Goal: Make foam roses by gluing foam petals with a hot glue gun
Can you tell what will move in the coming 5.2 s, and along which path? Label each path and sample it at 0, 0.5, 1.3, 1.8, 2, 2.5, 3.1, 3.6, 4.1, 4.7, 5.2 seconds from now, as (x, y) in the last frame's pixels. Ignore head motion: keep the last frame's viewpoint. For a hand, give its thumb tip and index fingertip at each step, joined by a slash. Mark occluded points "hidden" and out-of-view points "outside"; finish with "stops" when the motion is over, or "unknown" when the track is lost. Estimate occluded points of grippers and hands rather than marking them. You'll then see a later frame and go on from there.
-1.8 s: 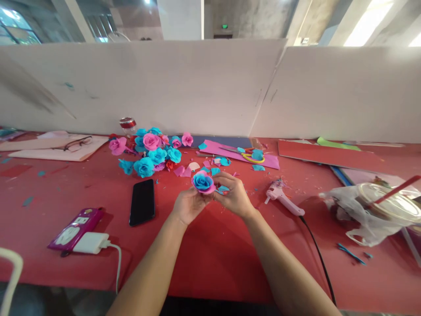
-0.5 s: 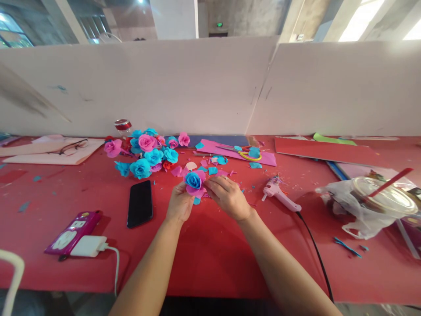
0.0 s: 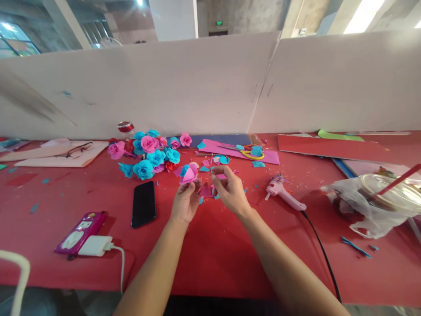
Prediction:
blue and pink foam rose: (189, 173) (188, 172) (199, 176) (199, 183) (193, 179) (186, 171) (220, 162) (242, 152) (211, 178) (199, 179) (200, 180)
left hand: (195, 181)/(192, 181) (192, 178)/(192, 183) (204, 184)/(202, 183) (206, 188)/(200, 185) (204, 186)/(200, 186) (195, 182)/(190, 182) (214, 189)/(215, 194) (194, 193)/(199, 184) (208, 184)/(208, 183) (206, 184)/(205, 188) (204, 185)/(204, 184)
right hand: (211, 179)/(210, 170) (229, 176)/(221, 170) (214, 179)/(211, 180) (228, 181)/(220, 182) (208, 199)/(200, 178) (236, 179)/(227, 168) (215, 174)/(216, 176) (237, 161)/(237, 164) (210, 180)/(210, 185) (208, 183)/(204, 182) (212, 183)/(208, 185)

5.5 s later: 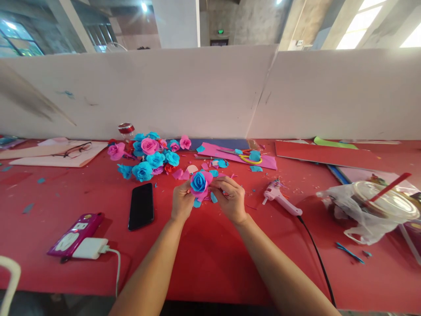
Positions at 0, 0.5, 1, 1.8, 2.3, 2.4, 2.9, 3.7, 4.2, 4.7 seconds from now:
blue and pink foam rose: (199, 183) (198, 178) (199, 174) (198, 175) (198, 176) (199, 177) (200, 182) (192, 170) (166, 162) (171, 163)
left hand: (202, 187)/(203, 187) (205, 185)/(203, 184) (205, 184)/(202, 180) (205, 185)/(203, 180) (206, 185)/(203, 178) (207, 185)/(203, 182) (205, 187)/(203, 187) (200, 181)/(197, 182) (176, 172)/(173, 176) (183, 175)/(181, 175)
right hand: (211, 186)/(207, 189) (209, 184)/(205, 185) (207, 186)/(204, 184) (210, 186)/(204, 186) (209, 186)/(205, 188) (210, 187)/(205, 188) (209, 187)/(210, 188) (216, 177)/(213, 181) (231, 181)/(223, 177) (191, 203)/(187, 187)

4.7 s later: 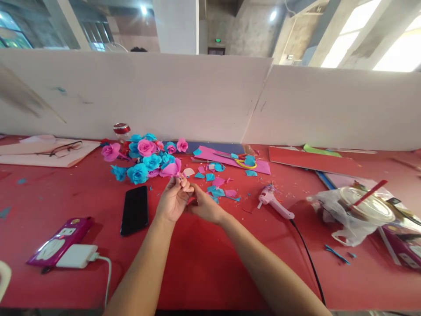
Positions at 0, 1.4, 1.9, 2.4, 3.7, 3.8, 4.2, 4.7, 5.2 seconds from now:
blue and pink foam rose: (170, 166) hidden (148, 166) hidden (176, 189) (184, 193) (182, 193) (166, 181) (183, 181)
pink foam petal: hidden hidden hidden hidden (204, 188) (204, 199) (210, 204) (195, 176) (197, 184)
blue foam petal: (250, 161) (250, 161) (250, 161) (250, 161) (250, 161) (250, 161) (250, 161) (250, 161) (242, 147)
right hand: (189, 207)/(184, 190) (256, 147)/(254, 144) (220, 177)/(221, 176) (209, 185)/(212, 186) (203, 194)/(203, 198) (206, 206)/(208, 209) (248, 213)/(240, 210) (252, 151)/(253, 150) (247, 151)/(244, 150)

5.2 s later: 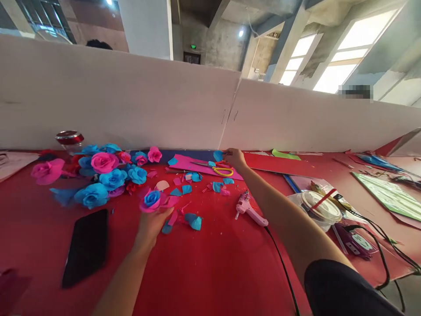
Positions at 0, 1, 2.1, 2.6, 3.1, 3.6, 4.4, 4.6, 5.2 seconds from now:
blue and pink foam rose: (153, 201) (152, 203) (109, 206) (133, 199) (138, 198) (145, 197) (145, 200) (139, 203) (142, 204)
pink foam petal: (170, 202) hidden (137, 197) (163, 200) (156, 205) (172, 208) (174, 215) (174, 213) (177, 215)
blue foam petal: (218, 156) (187, 210) (159, 212) (159, 212) (159, 212) hidden hidden hidden hidden
left hand: (173, 206)/(170, 203) (185, 212)/(183, 211) (141, 197)/(143, 194) (164, 203)/(160, 204) (158, 205)/(154, 209) (171, 208)/(169, 200) (172, 203)/(172, 204) stops
right hand: (223, 161)/(220, 159) (190, 210)/(191, 209) (178, 179)/(175, 180) (180, 200)/(177, 200) (187, 197)/(183, 194) (178, 200)/(175, 201) (179, 211)/(181, 209) (179, 207)/(181, 207) (177, 210)/(180, 207)

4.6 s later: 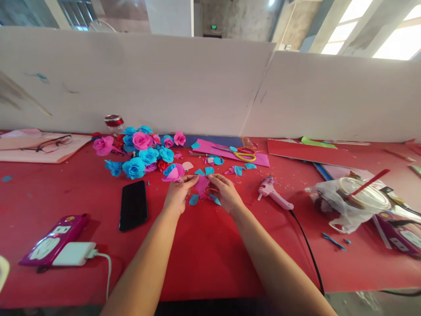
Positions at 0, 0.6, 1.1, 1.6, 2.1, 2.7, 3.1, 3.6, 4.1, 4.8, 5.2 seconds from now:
blue and pink foam rose: (173, 173) (175, 174) (215, 191) (215, 189) (217, 190) (218, 190) (218, 190) (218, 190) (219, 190) (219, 190) (206, 180)
pink hot glue gun: (273, 192) (273, 192) (268, 189) (285, 198) (255, 228) (252, 226) (252, 226) (255, 224) (260, 223) (251, 229) (277, 204)
pink foam petal: (202, 184) (205, 187) (230, 229) (223, 217) (223, 218) (222, 218) (222, 218) (222, 219) (223, 218) (223, 218) (216, 205)
left hand: (203, 178)/(198, 178) (202, 178)/(198, 178) (235, 219)/(228, 216) (226, 210)/(222, 210) (226, 211)/(221, 212) (224, 211)/(221, 212) (224, 212)/(221, 213) (224, 211)/(220, 212) (223, 211)/(220, 212) (223, 211)/(221, 212) (216, 198)/(213, 200)
right hand: (207, 179)/(207, 180) (205, 182)/(207, 180) (278, 202)/(272, 193) (280, 207)/(280, 212) (254, 238)/(248, 234) (250, 235)/(242, 225) (249, 235)/(243, 231) (254, 233)/(249, 228) (257, 231)/(256, 231) (248, 239)/(246, 238) (267, 209)/(260, 204)

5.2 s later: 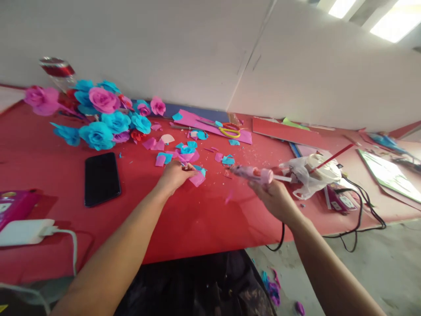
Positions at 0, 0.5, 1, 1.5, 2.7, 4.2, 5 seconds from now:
blue and pink foam rose: (187, 153) (161, 142) (173, 141) (187, 140) (182, 148) (181, 147) (185, 141)
pink hot glue gun: (255, 176) (251, 160) stops
pink foam petal: (197, 178) (186, 163) (202, 147) (203, 144) (196, 145) (193, 148) (199, 146)
left hand: (197, 172)/(194, 174) (187, 156)/(183, 157) unknown
right hand: (246, 181)/(239, 177) (215, 156)/(209, 146) (206, 146)/(201, 150) (209, 144)/(206, 155) (200, 151)/(197, 147) (191, 155)/(190, 152) (195, 153)/(196, 149)

